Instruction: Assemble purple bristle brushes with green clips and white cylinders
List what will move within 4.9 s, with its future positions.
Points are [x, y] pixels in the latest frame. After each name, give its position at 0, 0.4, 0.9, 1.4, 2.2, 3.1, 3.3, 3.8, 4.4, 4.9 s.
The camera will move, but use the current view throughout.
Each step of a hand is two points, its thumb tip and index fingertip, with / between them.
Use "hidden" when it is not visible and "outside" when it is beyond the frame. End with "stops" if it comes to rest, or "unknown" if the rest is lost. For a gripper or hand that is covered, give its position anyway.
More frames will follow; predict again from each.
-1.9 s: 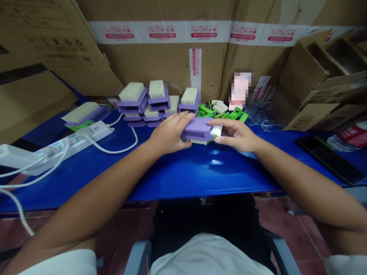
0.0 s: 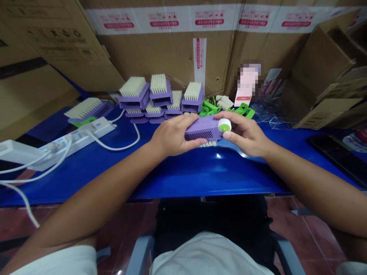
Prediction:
left hand: [208, 142]/[200, 119] [208, 142]/[199, 117] [209, 140]/[200, 120] [210, 142]/[200, 120] [208, 144]/[198, 114] [206, 143]/[196, 105] stops
right hand: [219, 136]/[210, 120] [214, 146]/[208, 117] [215, 144]/[210, 123] [216, 143]/[211, 122] [220, 146]/[215, 108] [219, 152]/[217, 113] [220, 155]/[217, 114] stops

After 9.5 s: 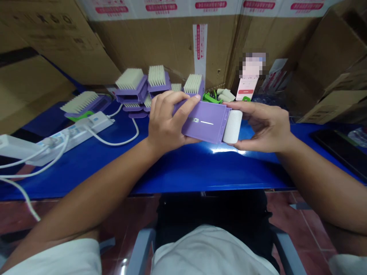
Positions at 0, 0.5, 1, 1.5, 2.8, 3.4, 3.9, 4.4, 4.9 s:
purple bristle brush with white roller: [205, 122] [205, 125] [205, 123] [204, 122] [212, 134] [211, 132] [210, 133] [202, 130] [201, 132]
left hand: [208, 136]/[197, 97] [207, 139]/[198, 98] [208, 137]/[198, 98] [208, 141]/[198, 98] [222, 134]/[214, 129] [220, 134]/[209, 126] [219, 136]/[209, 126] [209, 133]/[202, 123] [208, 138]/[203, 124]
right hand: [227, 149]/[225, 109] [226, 152]/[225, 113] [225, 153]/[225, 112] [227, 154]/[228, 111] [239, 118]/[223, 118] [232, 115]/[222, 119] [232, 116]/[221, 120] [220, 125]/[211, 116] [222, 141]/[213, 124]

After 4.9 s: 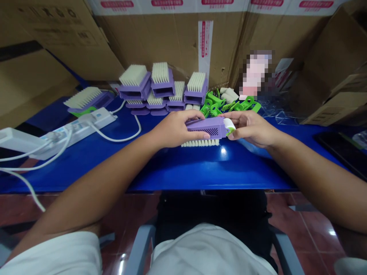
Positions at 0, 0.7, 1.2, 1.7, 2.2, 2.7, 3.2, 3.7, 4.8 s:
purple bristle brush with white roller: [204, 131] [204, 131] [205, 131] [204, 130] [204, 130] [204, 131] [207, 125] stops
left hand: [211, 137]/[205, 123] [212, 137]/[205, 124] [214, 138]/[206, 124] [212, 136]/[204, 123] [212, 137]/[205, 123] [212, 137]/[205, 123] [208, 143]/[204, 113] stops
right hand: [225, 140]/[216, 123] [226, 137]/[218, 125] [225, 137]/[218, 125] [220, 134]/[214, 118] [221, 135]/[214, 119] [222, 135]/[214, 119] [225, 148]/[216, 119] [226, 147]/[219, 115] [227, 148]/[220, 117]

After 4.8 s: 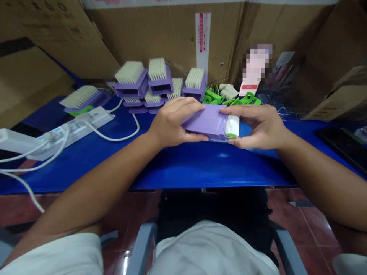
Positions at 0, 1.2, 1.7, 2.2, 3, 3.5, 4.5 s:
left hand: [208, 143]/[204, 110] [209, 142]/[204, 109] [208, 143]/[204, 110] [209, 142]/[204, 110] [208, 140]/[204, 111] [208, 139]/[205, 111] [210, 137]/[203, 98]
right hand: [227, 145]/[219, 113] [225, 144]/[217, 113] [225, 144]/[219, 113] [225, 146]/[218, 112] [228, 141]/[216, 114] [227, 139]/[216, 113] [222, 142]/[218, 104]

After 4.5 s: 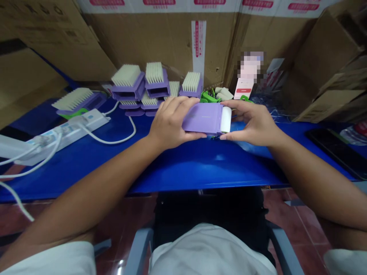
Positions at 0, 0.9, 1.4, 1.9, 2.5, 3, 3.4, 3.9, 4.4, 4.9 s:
purple bristle brush with white roller: [201, 118] [197, 112] [197, 113] [196, 113] [196, 112] [196, 113] [197, 114] stops
clear plastic cap: hidden [260, 106] [266, 95] [272, 84] [256, 86] [239, 101] [233, 106] [229, 111] [226, 113] [225, 114]
left hand: [207, 139]/[199, 101] [201, 131]/[192, 91] [202, 132]/[195, 96] [203, 132]/[192, 96] [201, 129]/[191, 97] [199, 128]/[192, 99] [200, 129]/[192, 100] [202, 131]/[193, 101] [202, 132]/[195, 102] [203, 132]/[195, 103]
right hand: [219, 144]/[214, 107] [258, 84]/[256, 84] unknown

